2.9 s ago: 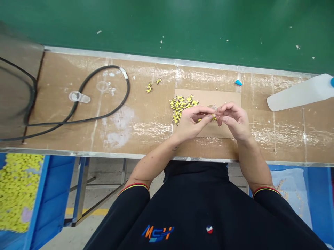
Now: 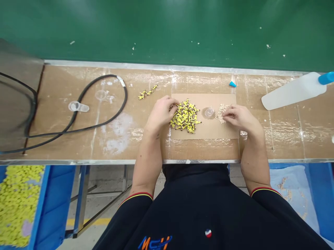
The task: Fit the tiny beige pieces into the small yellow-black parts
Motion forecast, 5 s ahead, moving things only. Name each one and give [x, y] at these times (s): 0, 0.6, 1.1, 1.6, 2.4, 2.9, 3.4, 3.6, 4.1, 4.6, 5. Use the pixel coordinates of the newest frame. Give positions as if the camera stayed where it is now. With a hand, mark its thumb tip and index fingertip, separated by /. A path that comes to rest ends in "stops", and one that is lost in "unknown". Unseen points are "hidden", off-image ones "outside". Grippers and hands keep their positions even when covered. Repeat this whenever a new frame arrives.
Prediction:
small yellow-black part: hidden hidden hidden [201, 115] [204, 116] [206, 117] [202, 112] [201, 111] [199, 108] [199, 109] [201, 112]
tiny beige piece: hidden hidden [226, 114] [223, 114] [212, 124] [215, 117] [213, 113] [213, 113] [213, 113] [213, 113] [216, 115]
left hand: [176, 107]/[180, 106] [175, 103]/[180, 100] [183, 104]/[184, 99] [203, 115]/[203, 113] [214, 126]/[213, 127] [205, 115]/[208, 117] [200, 107]/[199, 101] [202, 109]/[198, 103] [202, 111]/[199, 105] [202, 112]/[197, 107] [206, 113]/[199, 111]
right hand: [224, 117]/[222, 119] [222, 118]/[222, 122] [228, 114]/[227, 116] [223, 113]/[221, 114] [210, 127]/[212, 124] [214, 119]/[215, 120] [215, 113]/[214, 115] [215, 114]/[214, 115] [214, 114]/[213, 115] [214, 114]/[213, 115] [215, 115]/[217, 116]

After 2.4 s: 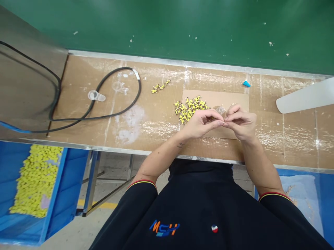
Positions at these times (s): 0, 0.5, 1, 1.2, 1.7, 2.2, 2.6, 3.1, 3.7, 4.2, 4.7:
small yellow-black part: [215, 114] [218, 115] [214, 110] [213, 108] [212, 105] [211, 106] [214, 109] [217, 115] [218, 119] [219, 116] [223, 119]
tiny beige piece: [224, 122] [227, 116] [224, 112] [223, 112] [223, 112] [223, 112] [228, 114] [230, 117] [228, 118] [224, 117] [224, 116]
left hand: [226, 124]/[224, 125] [218, 113]/[219, 115] [213, 104]/[211, 98] [214, 107]/[210, 100] [215, 109]/[212, 102] [214, 109]/[208, 105] [219, 111]/[211, 108] [221, 116]/[220, 110] [222, 118]/[216, 113] [221, 116]/[218, 113] [224, 119]/[219, 114]
right hand: [221, 125]/[224, 123] [226, 117]/[226, 119] [225, 113]/[224, 114] [225, 113]/[224, 114] [224, 113]/[223, 114] [224, 113]/[223, 114] [227, 113]/[229, 115] [228, 118]/[231, 119] [227, 119]/[229, 120] [224, 120]/[227, 120] [224, 118]/[225, 118]

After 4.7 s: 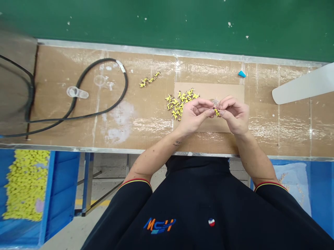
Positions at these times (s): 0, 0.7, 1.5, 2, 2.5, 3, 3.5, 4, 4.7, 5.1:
small yellow-black part: [217, 112] [216, 112] [216, 113] [215, 113] [217, 115] [216, 114] [214, 113] [179, 99] [140, 83] [140, 83]
left hand: [218, 113]/[213, 107] [218, 114]/[215, 109] [214, 113]/[218, 113] [212, 112]/[215, 115] [215, 114]/[219, 113] [214, 114]/[216, 113] [214, 116]/[215, 111] [158, 84]/[159, 78] [179, 105]/[181, 98] [180, 101]/[185, 101]
right hand: [217, 112]/[220, 112] [216, 111]/[219, 113] [213, 114]/[218, 114] [212, 115]/[216, 115] [215, 117]/[218, 111] [215, 119]/[221, 119] [215, 120]/[220, 121] [215, 117]/[217, 115] [227, 111]/[225, 108] [229, 109]/[227, 113]

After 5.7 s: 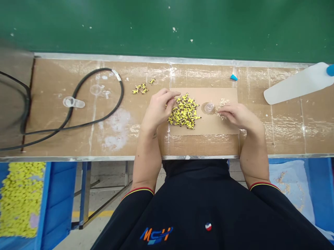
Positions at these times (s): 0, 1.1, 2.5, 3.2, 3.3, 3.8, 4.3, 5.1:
tiny beige piece: hidden hidden hidden [229, 102] [229, 103] [231, 103] [225, 119] [211, 119]
left hand: [174, 100]/[180, 97] [174, 100]/[181, 99] [174, 100]/[181, 99] [174, 100]/[180, 99] [174, 100]/[181, 99] [174, 99]/[180, 98] [209, 120]/[212, 121] [213, 117]/[210, 120]
right hand: [224, 112]/[218, 114] [229, 112]/[217, 114] [232, 115]/[219, 119] [233, 105]/[225, 106] [232, 105]/[226, 105] [231, 106]/[229, 105] [224, 123]/[228, 119] [213, 116]/[212, 119]

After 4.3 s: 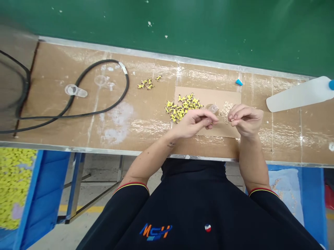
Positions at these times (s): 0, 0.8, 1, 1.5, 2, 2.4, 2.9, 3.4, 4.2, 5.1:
small yellow-black part: hidden hidden [204, 108] [196, 97] [198, 98] [199, 100] [202, 102] [212, 115] [205, 106] [201, 102]
tiny beige piece: [229, 122] [216, 120] [224, 108] [216, 108] [216, 108] [216, 108] [219, 107] [222, 115] [219, 109] [217, 107]
left hand: [214, 121]/[216, 123] [218, 119]/[214, 121] [210, 111]/[205, 106] [201, 99]/[200, 95] [202, 100]/[201, 94] [203, 103]/[201, 95] [206, 104]/[205, 99] [217, 117]/[214, 113] [209, 110]/[205, 106] [206, 104]/[201, 100]
right hand: [228, 125]/[232, 122] [217, 118]/[216, 121] [225, 108]/[222, 111] [219, 110]/[216, 111] [219, 110]/[215, 111] [218, 110]/[215, 111] [219, 108]/[219, 110] [223, 115]/[222, 115] [221, 109]/[220, 112] [219, 110]/[216, 110]

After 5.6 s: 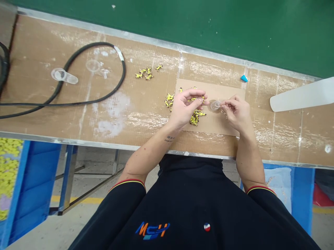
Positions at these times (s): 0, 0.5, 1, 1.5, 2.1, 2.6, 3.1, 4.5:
small yellow-black part: [204, 97] [216, 111] [219, 115] [219, 116] [218, 116] [217, 113] [216, 113] [220, 117]
tiny beige piece: [219, 105] [222, 111] [220, 112] hidden hidden hidden hidden hidden
left hand: [208, 98]/[204, 95] [219, 112]/[214, 108] [221, 118]/[219, 114] [220, 119]/[220, 114] [219, 117]/[220, 113] [218, 116]/[221, 113] [216, 115]/[217, 105] [218, 122]/[220, 116]
right hand: [222, 105]/[219, 106] [225, 110]/[224, 110] [224, 114]/[223, 115] [221, 115]/[220, 116] [219, 115]/[217, 114] [218, 113]/[216, 113] [216, 113]/[216, 116] [218, 123]/[223, 123]

